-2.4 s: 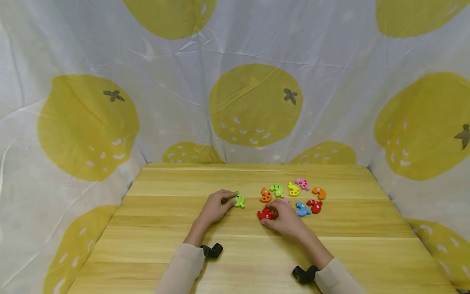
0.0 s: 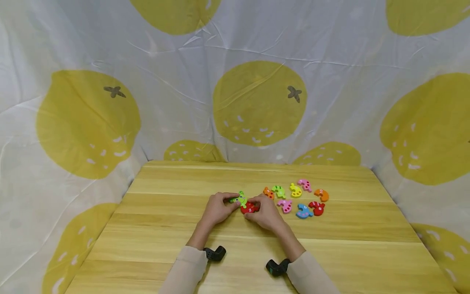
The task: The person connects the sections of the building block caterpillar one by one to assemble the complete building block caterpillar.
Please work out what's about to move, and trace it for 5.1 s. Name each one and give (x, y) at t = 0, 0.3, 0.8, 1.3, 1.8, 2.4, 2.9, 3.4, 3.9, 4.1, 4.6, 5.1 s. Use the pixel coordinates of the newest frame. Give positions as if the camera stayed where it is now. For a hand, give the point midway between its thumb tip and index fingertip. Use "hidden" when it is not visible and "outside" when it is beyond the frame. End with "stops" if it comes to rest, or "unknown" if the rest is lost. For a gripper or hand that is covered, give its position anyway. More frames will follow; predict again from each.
orange dotted caterpillar block: (269, 194) (269, 194) (269, 195) (268, 200) (268, 201) (263, 203) (255, 206) (254, 206) (253, 208) stops
right hand: (241, 209) (244, 207) (262, 197) (261, 205) (259, 201) (254, 204) (247, 207) (245, 208) (245, 209) (245, 209) (262, 202) (278, 207)

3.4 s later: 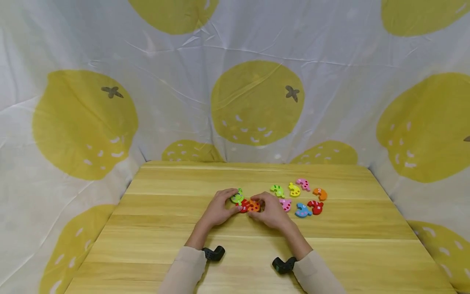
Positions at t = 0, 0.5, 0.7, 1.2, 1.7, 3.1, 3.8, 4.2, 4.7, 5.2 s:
light pink caterpillar block: (286, 205) (286, 205) (286, 205) (285, 205) (284, 205) (257, 200) (253, 204) stops
right hand: (244, 208) (244, 209) (244, 209) (261, 202) (277, 207) (251, 203) (247, 206) (247, 206) (253, 201) (269, 195)

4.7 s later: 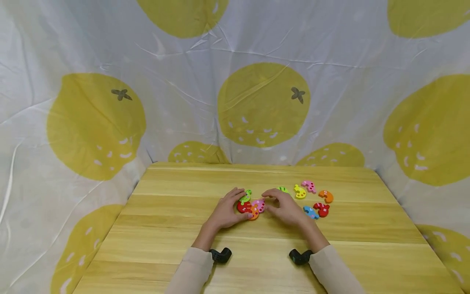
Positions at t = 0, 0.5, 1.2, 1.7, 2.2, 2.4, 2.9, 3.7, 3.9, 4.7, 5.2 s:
green caterpillar body block: (283, 190) (284, 194) (286, 193) (281, 194) (271, 195) (268, 196) stops
right hand: (259, 202) (274, 196) (279, 194) (275, 196) (265, 197) (262, 198) (261, 201) (269, 200) (280, 201) (303, 214) (299, 213)

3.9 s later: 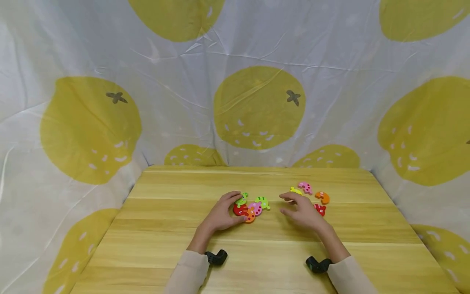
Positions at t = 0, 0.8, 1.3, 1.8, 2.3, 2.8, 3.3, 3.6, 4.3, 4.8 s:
blue caterpillar block: (308, 216) (307, 215) (303, 216) (289, 207) (274, 205) (270, 205) (269, 207) stops
left hand: (240, 208) (238, 206) (238, 206) (238, 206) (236, 204) (235, 202) (236, 203) (237, 204) (234, 202) (231, 202)
right hand: (276, 204) (299, 217) (295, 216) (280, 209) (266, 205) (263, 206) (261, 208) (269, 202) (290, 194) (289, 198)

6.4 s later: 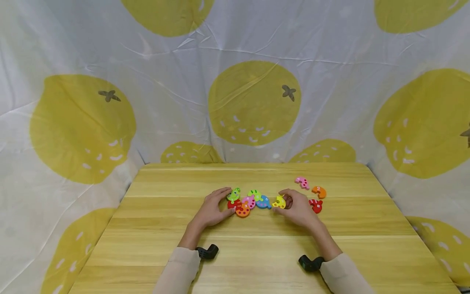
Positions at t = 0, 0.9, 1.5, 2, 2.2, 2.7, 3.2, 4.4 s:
yellow caterpillar block: (279, 203) (271, 207) stops
red caterpillar block: (316, 206) (316, 206) (316, 206) (316, 206) (315, 206) (315, 206) (313, 205) (279, 197)
right hand: (272, 203) (262, 208) (289, 204) (307, 207) (310, 207) (308, 208) (306, 206) (274, 200)

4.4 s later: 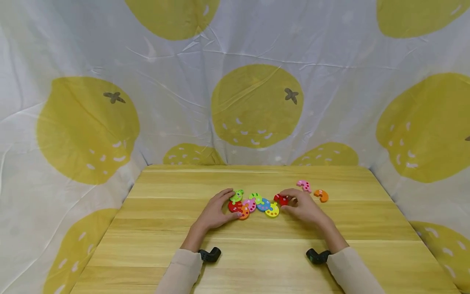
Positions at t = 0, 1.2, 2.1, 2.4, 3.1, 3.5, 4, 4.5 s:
small pink caterpillar block: (303, 185) (303, 185) (304, 186) (302, 187) (299, 192) (295, 194) (285, 196) (283, 198)
right hand: (276, 202) (280, 199) (301, 188) (298, 190) (295, 193) (290, 198) (281, 200) (279, 201)

